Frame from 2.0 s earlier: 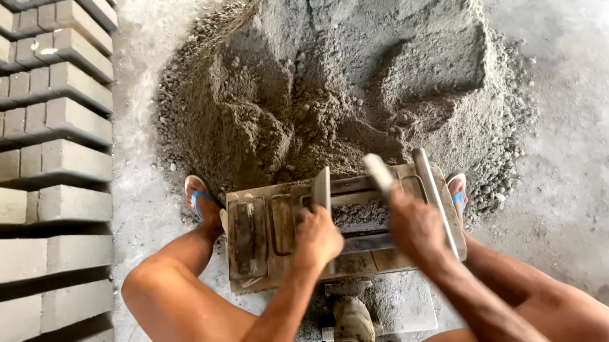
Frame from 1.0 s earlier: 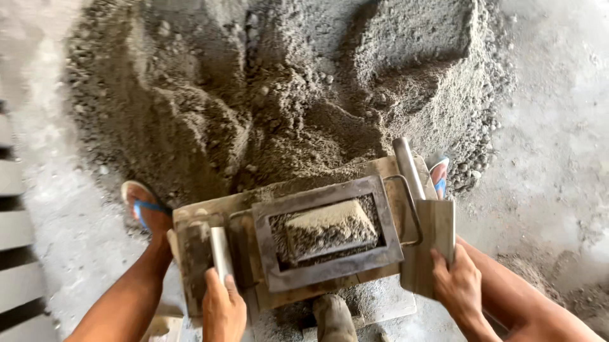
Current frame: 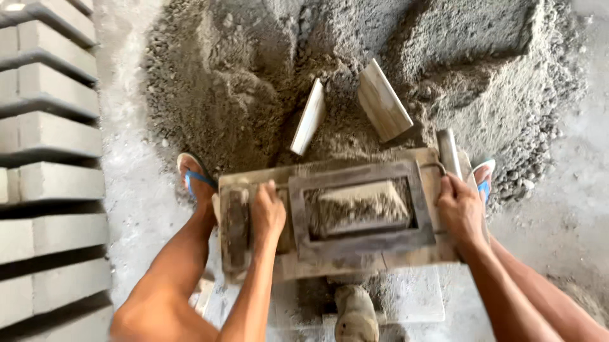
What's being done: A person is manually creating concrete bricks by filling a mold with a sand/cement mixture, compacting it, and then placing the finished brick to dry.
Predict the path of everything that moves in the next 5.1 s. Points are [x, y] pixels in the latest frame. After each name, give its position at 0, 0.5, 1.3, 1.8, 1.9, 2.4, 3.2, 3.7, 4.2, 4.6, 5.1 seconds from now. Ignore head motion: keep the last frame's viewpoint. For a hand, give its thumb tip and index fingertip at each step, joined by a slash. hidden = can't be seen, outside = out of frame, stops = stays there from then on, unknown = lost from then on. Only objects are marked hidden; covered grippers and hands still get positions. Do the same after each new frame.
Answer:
wooden tamper block with handle: [202, 293] [202, 293] [191, 306] [268, 205] [324, 199] [351, 200] [348, 184] [348, 194] [351, 194] [349, 193] [354, 195]
round steel bar: [453, 171] [453, 171] [453, 171] [453, 171] [453, 171] [447, 194] [411, 233] [428, 262] [417, 221] [397, 263] [450, 268]
left hand: [268, 185]/[275, 193] [90, 252]/[89, 257] [177, 300]/[162, 288] [275, 214]/[256, 175] [356, 214]/[329, 180] [407, 210]/[384, 178] [343, 238]/[323, 168] [331, 235]/[324, 176] [331, 237]/[321, 176] [334, 239]/[320, 178] [369, 227]/[351, 168]
right hand: [443, 182]/[437, 173] [175, 205]/[188, 199] [85, 322]/[98, 321] [452, 149]/[464, 124] [462, 162]/[473, 154] [442, 172]/[457, 173] [397, 222]/[397, 252] [402, 200]/[400, 237] [394, 222]/[399, 225] [377, 216]/[375, 249] [438, 223]/[424, 249]

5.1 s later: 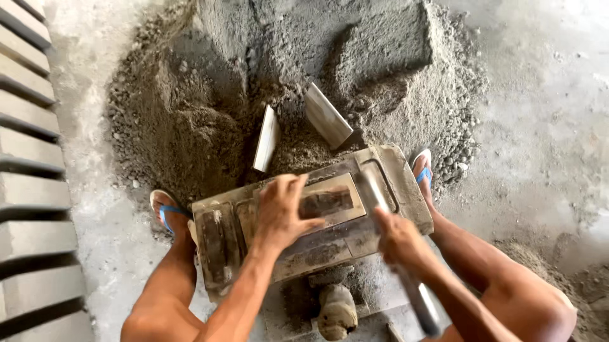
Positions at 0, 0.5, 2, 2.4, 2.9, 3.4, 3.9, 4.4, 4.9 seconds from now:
wooden tamper block with handle: [318, 205] [313, 204] [200, 336] stops
round steel bar: [400, 249] [369, 182] [375, 186] stops
flat metal scraper plate: hidden hidden hidden hidden hidden [550, 337] [440, 306] [524, 328] outside
left hand: [323, 226]/[302, 180] [324, 223]/[316, 198] [94, 309]/[74, 300] [273, 256]/[245, 232] [431, 184]/[408, 154] outside/[606, 301] outside/[600, 312] outside [537, 210]/[529, 189]
right hand: [377, 212]/[373, 236] [357, 208]/[341, 189] [188, 270]/[173, 252] [300, 188]/[299, 164] [532, 219]/[514, 206] [546, 333]/outside [436, 299]/[427, 307] [512, 322]/[510, 335] [578, 263]/[593, 268]

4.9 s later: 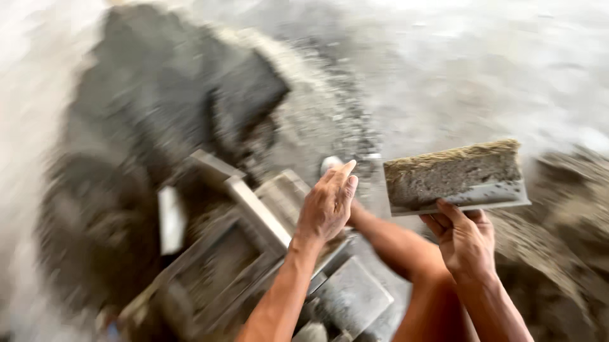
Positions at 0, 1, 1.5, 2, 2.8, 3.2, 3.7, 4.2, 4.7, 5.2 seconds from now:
flat metal scraper plate: [455, 181] [179, 271] [236, 252] [223, 217] [192, 281] [185, 304] [261, 229] [235, 229] [239, 262] [233, 216]
left hand: [354, 181]/[355, 164] [130, 316]/[130, 290] [183, 283]/[175, 266] [176, 286]/[171, 265] [139, 326]/[134, 299] [138, 329]/[133, 303] [178, 292]/[172, 271] [173, 292]/[168, 271] [178, 291]/[172, 272] [178, 290]/[173, 269]
right hand: [440, 203]/[452, 202] [203, 257]/[210, 224] [248, 245]/[261, 206] [245, 207]/[251, 194] [200, 275]/[223, 259] [194, 303]/[216, 283] [272, 223]/[288, 211] [252, 217]/[262, 203] [253, 258]/[271, 239] [254, 197]/[260, 185]

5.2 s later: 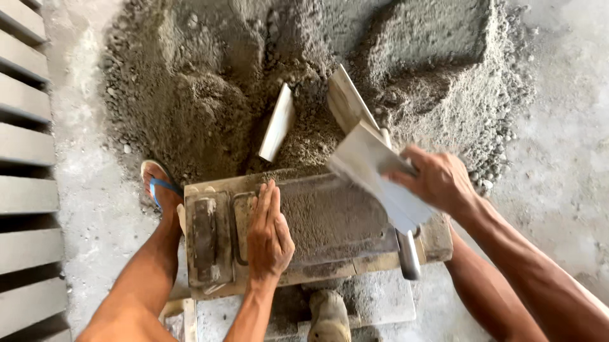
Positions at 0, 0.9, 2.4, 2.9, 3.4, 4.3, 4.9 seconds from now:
round steel bar: [402, 223] [402, 223] [402, 223] [402, 223] [402, 223] [381, 202] [391, 236]
flat metal scraper plate: [381, 177] [375, 226] outside hidden hidden hidden hidden
dark metal press plate with handle: [208, 239] [208, 239] [208, 239] [197, 227] [245, 217] [313, 211] [317, 210]
left hand: [279, 214]/[278, 186] [277, 212]/[275, 184] [480, 268]/[473, 255] [210, 221]/[180, 234] [245, 236]/[222, 212] [330, 230]/[315, 202] [348, 232]/[316, 198]
right hand: [399, 164]/[412, 155] [378, 216]/[409, 207] [510, 272]/[502, 248] [258, 246]/[248, 219] [412, 227]/[418, 218] [398, 225]/[401, 216] [383, 219]/[378, 218]

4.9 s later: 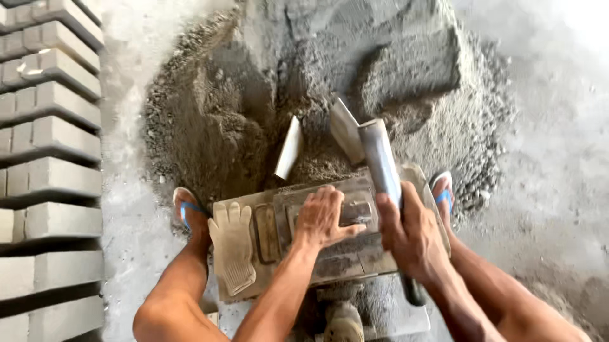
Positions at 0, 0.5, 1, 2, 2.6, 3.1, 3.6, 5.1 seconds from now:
metal brick mold with handles: [331, 217] [331, 217] [331, 217] [331, 217] [331, 217] [334, 229] [326, 212] [345, 309]
round steel bar: [393, 211] [363, 266] [361, 257] [362, 262] [438, 231] [419, 203] stops
dark metal press plate with handle: [335, 215] [336, 215] [333, 217] [336, 218] [338, 226] [335, 229] [328, 217] outside
left hand: [362, 229]/[334, 203] [332, 252]/[311, 201] [326, 255]/[308, 205] [329, 252]/[309, 202] [266, 210]/[263, 213] [258, 210]/[264, 226] [253, 215]/[255, 229] [283, 312]/[283, 314]
right hand: [386, 200]/[384, 205] [346, 235]/[347, 245] [340, 230]/[346, 255] [341, 238]/[348, 262] [424, 210]/[433, 229] [394, 182]/[391, 178] [366, 160]/[364, 159] [410, 293]/[408, 296]

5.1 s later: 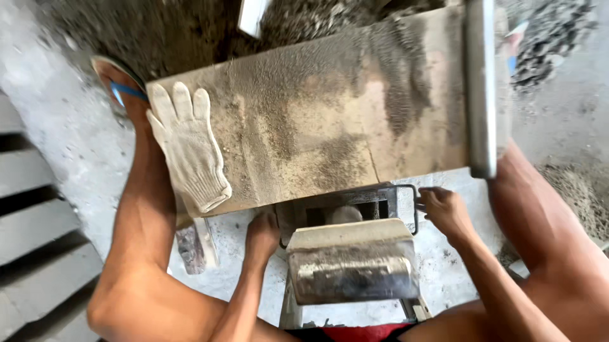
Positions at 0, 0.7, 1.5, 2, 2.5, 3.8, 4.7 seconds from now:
dark metal press plate with handle: [352, 273] [349, 250] [186, 137] [182, 162] [182, 162] hidden hidden
left hand: [272, 214]/[272, 214] [386, 305]/[375, 265] [187, 149]/[178, 157] [236, 223]/[260, 214] [265, 237]/[305, 239] unknown
right hand: [425, 195]/[421, 196] [431, 321]/[442, 273] [185, 144]/[155, 108] [415, 194]/[404, 209] [416, 210]/[394, 224] unknown

